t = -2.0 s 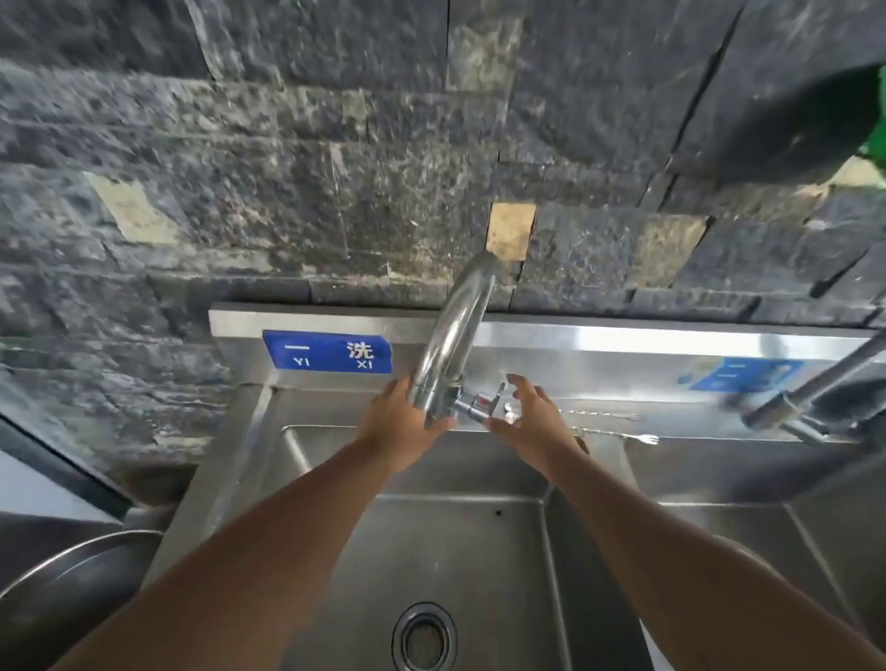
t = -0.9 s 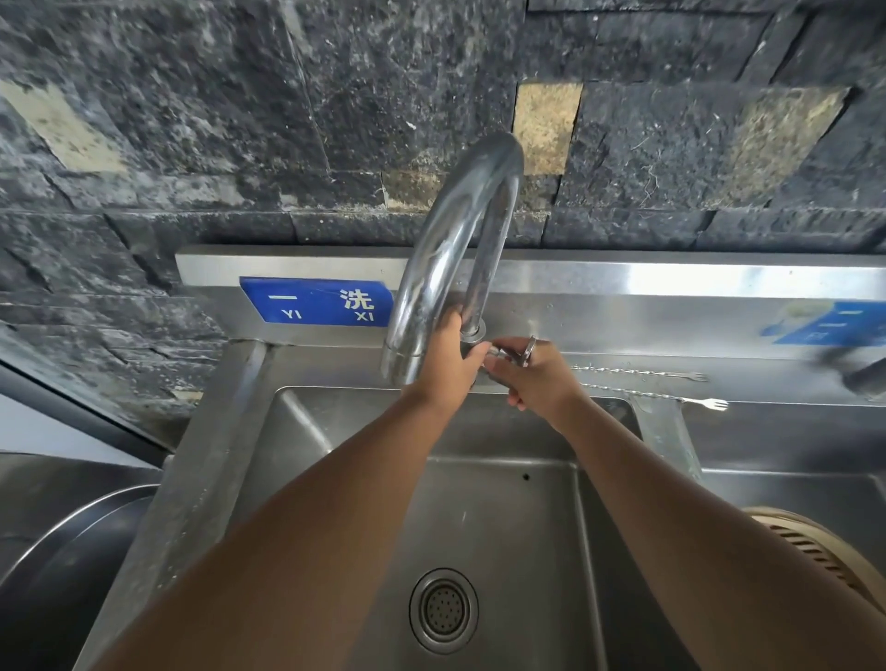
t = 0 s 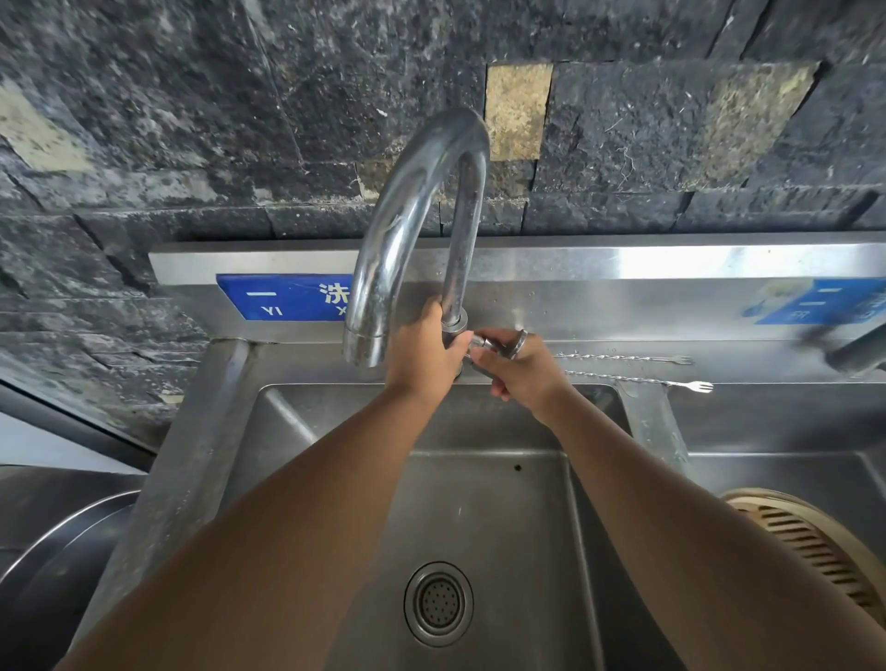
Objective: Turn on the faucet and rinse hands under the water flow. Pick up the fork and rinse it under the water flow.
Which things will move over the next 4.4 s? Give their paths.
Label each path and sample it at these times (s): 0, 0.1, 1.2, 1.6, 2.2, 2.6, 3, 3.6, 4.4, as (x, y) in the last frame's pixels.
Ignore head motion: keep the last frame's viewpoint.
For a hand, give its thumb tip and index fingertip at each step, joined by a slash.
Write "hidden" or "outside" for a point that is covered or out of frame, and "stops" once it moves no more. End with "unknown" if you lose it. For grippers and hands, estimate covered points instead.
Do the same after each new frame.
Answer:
long twisted metal spoon with fork end: (606, 376) (606, 376) (606, 376) (606, 376) (606, 376) (606, 376) (616, 379) (536, 480) (326, 545)
left hand: (468, 328)/(447, 317) (467, 329)/(446, 320) (467, 331)/(448, 322) (459, 342)/(446, 309) (525, 435)/(520, 382) (532, 436)/(509, 367) (531, 443)/(509, 371) (459, 492)/(453, 469) (332, 529)/(332, 577)
right hand: (472, 347)/(468, 334) (472, 346)/(467, 336) (471, 347)/(467, 335) (479, 363)/(494, 344) (618, 395)/(609, 381) (616, 370)/(605, 366) (611, 370)/(604, 373) (533, 468)/(532, 466) (342, 517)/(346, 511)

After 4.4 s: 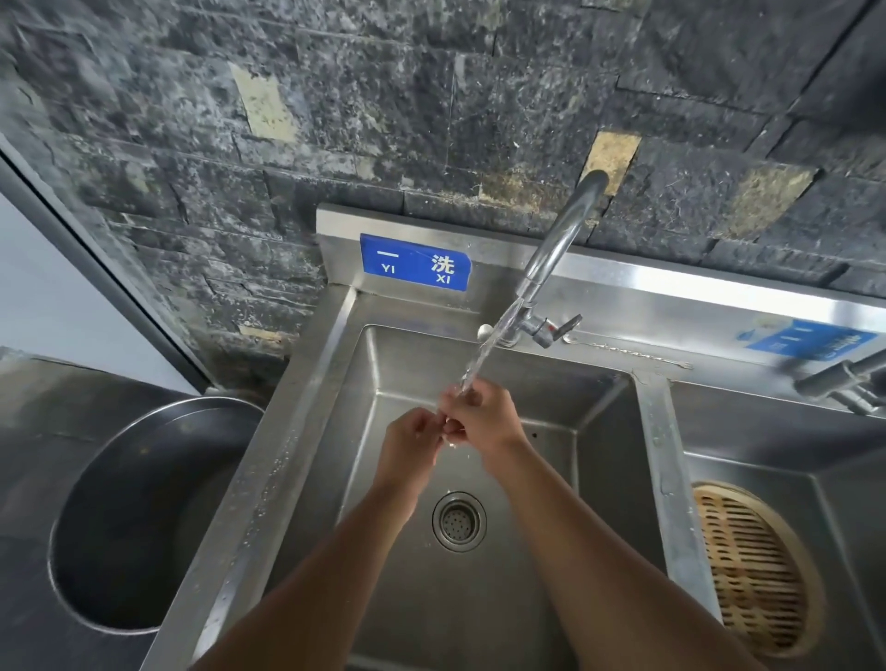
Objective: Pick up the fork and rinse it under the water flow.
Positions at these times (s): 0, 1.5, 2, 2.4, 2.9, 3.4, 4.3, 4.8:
long twisted metal spoon with fork end: (451, 412) (422, 476) (423, 480) (424, 478) (417, 478) (446, 424) (458, 419) (467, 391)
left hand: (440, 414)/(441, 441) (413, 483)/(413, 511) (421, 485)/(421, 502) (422, 481)/(421, 500) (415, 477)/(418, 495) (444, 427)/(457, 438) (459, 388)/(473, 408) (455, 401)/(467, 422)
right hand: (447, 408)/(450, 405) (471, 383)/(454, 396) (451, 402)/(453, 386) (473, 376)/(457, 388) (461, 381)/(453, 387) (472, 345)/(471, 355) (479, 311)/(473, 342) (494, 283)/(483, 313)

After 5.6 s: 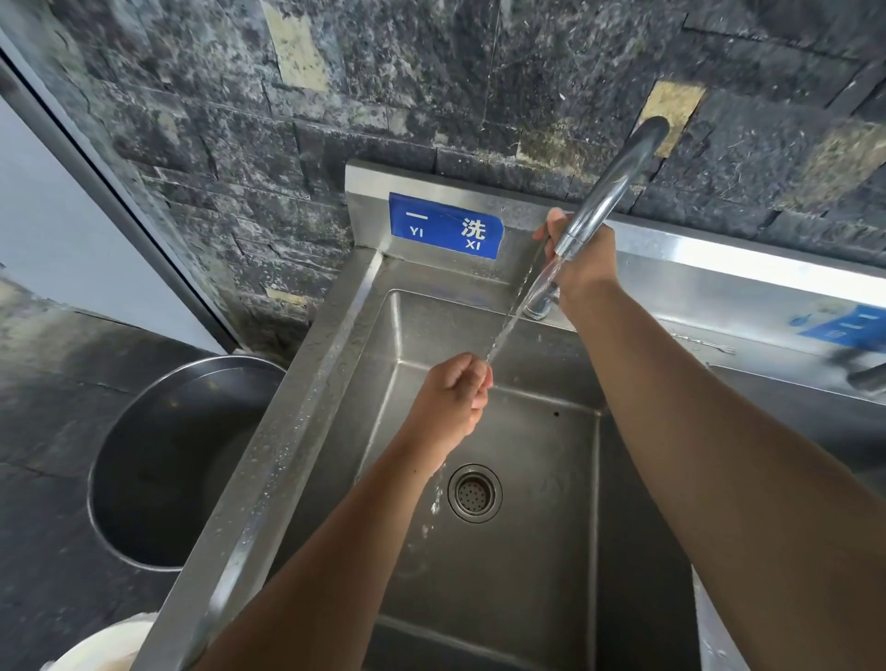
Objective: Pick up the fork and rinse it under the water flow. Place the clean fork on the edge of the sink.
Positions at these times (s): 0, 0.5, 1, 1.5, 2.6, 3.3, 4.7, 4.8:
long twisted metal spoon with fork end: (509, 311) (519, 299) (508, 303) (492, 366) (467, 425) (607, 435) (706, 437) (706, 436)
left hand: (479, 363)/(484, 391) (482, 367)/(487, 392) (481, 393)/(493, 369) (491, 375)/(507, 369) (469, 417)/(487, 421) (618, 427)/(624, 430) (702, 428)/(708, 441) (702, 427)/(707, 441)
right hand: (558, 225)/(545, 227) (575, 206)/(557, 207) (548, 193)/(535, 211) (531, 269)/(510, 284) (504, 332)/(499, 343) (624, 391)/(625, 395) (702, 395)/(711, 398) (702, 395)/(711, 399)

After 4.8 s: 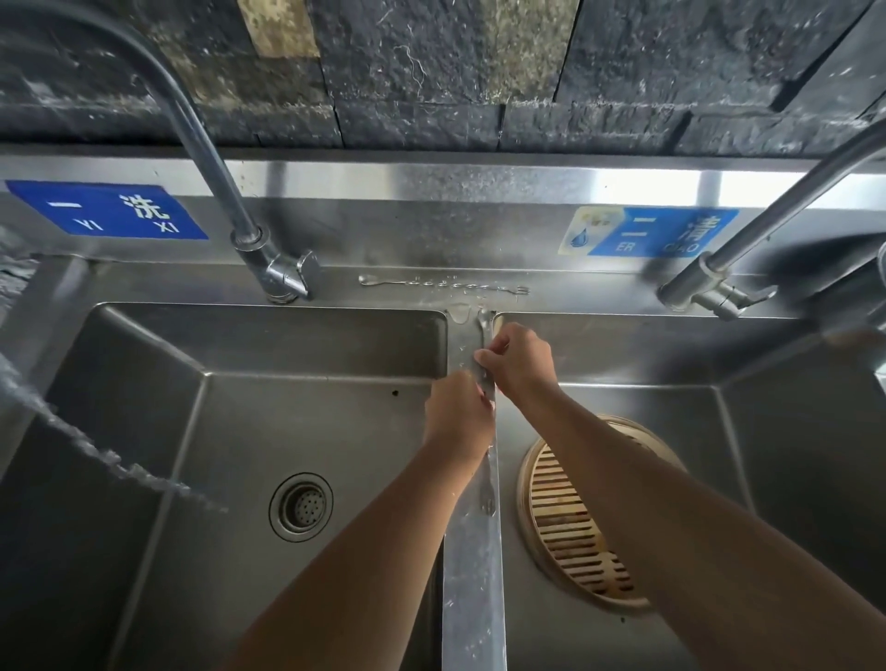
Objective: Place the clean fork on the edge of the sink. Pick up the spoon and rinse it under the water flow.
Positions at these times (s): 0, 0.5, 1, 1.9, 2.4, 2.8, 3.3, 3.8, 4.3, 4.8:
long twisted metal spoon with fork end: (443, 285) (443, 285) (439, 282) (172, 411) (38, 415) (33, 435) (3, 473) outside outside outside
left hand: (478, 396)/(479, 413) (399, 306)/(388, 318) (387, 298)/(358, 313) (173, 416)/(196, 403) (83, 431)/(89, 428) (71, 439)/(80, 452) (44, 481)/(62, 485) (27, 520)/(53, 528) (30, 533)/(51, 538) (17, 526)/(41, 534)
right hand: (483, 354)/(494, 357) (466, 288)/(458, 283) (460, 288)/(450, 277) (211, 408)/(215, 408) (95, 407)/(100, 405) (75, 425)/(103, 377) (75, 398)/(67, 387) (96, 350)/(57, 362) (65, 411)/(58, 366) (91, 357)/(55, 369)

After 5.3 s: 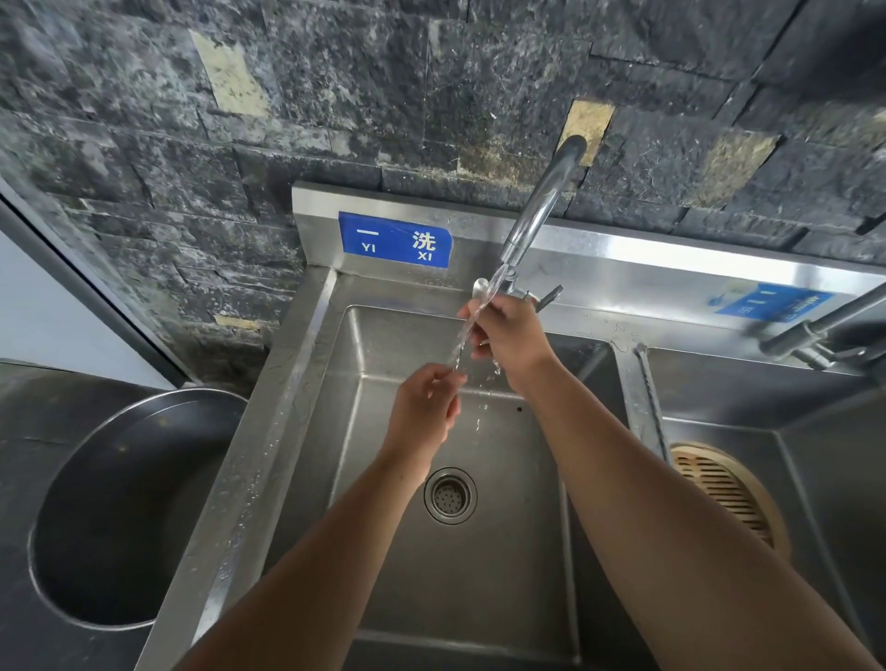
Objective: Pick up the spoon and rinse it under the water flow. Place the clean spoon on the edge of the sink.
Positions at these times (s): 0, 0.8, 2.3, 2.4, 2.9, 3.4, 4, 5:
long twisted metal spoon with fork end: (454, 371) (453, 360) (467, 323) (466, 323) (467, 316) (508, 371) (704, 415) (675, 407)
left hand: (461, 379)/(463, 389) (449, 346)/(461, 369) (440, 387)/(444, 415) (438, 391)/(442, 418) (435, 387)/(447, 408) (483, 411)/(496, 406) (650, 448)/(658, 446) (631, 434)/(636, 429)
right hand: (476, 310)/(464, 319) (466, 306)/(457, 316) (498, 264)/(481, 264) (496, 262)/(479, 261) (501, 247)/(485, 247) (518, 300)/(506, 303) (653, 373)/(657, 379) (634, 373)/(635, 377)

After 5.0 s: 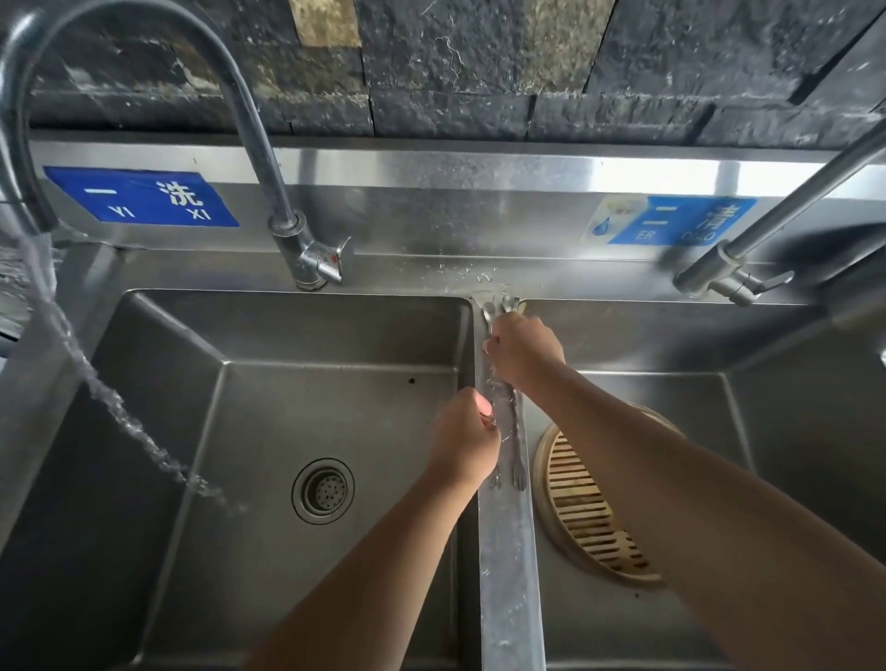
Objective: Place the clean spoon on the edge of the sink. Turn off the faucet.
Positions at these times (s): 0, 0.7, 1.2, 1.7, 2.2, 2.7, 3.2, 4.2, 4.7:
long twisted metal spoon with fork end: (494, 394) (493, 392) (435, 334) stops
chrome faucet lever handle: (341, 256) (341, 256) (341, 256) (341, 256) (359, 259) (352, 251) stops
left hand: (478, 421)/(488, 413) (481, 422)/(490, 412) (451, 407)/(446, 403) (316, 299)/(303, 285) (299, 236)/(296, 215) (305, 242)/(294, 219) (304, 240)/(286, 211) stops
right hand: (493, 338)/(501, 340) (493, 339)/(504, 341) (474, 319)/(487, 332) (344, 279)/(375, 253) (329, 269)/(336, 253) (336, 259)/(349, 255) stops

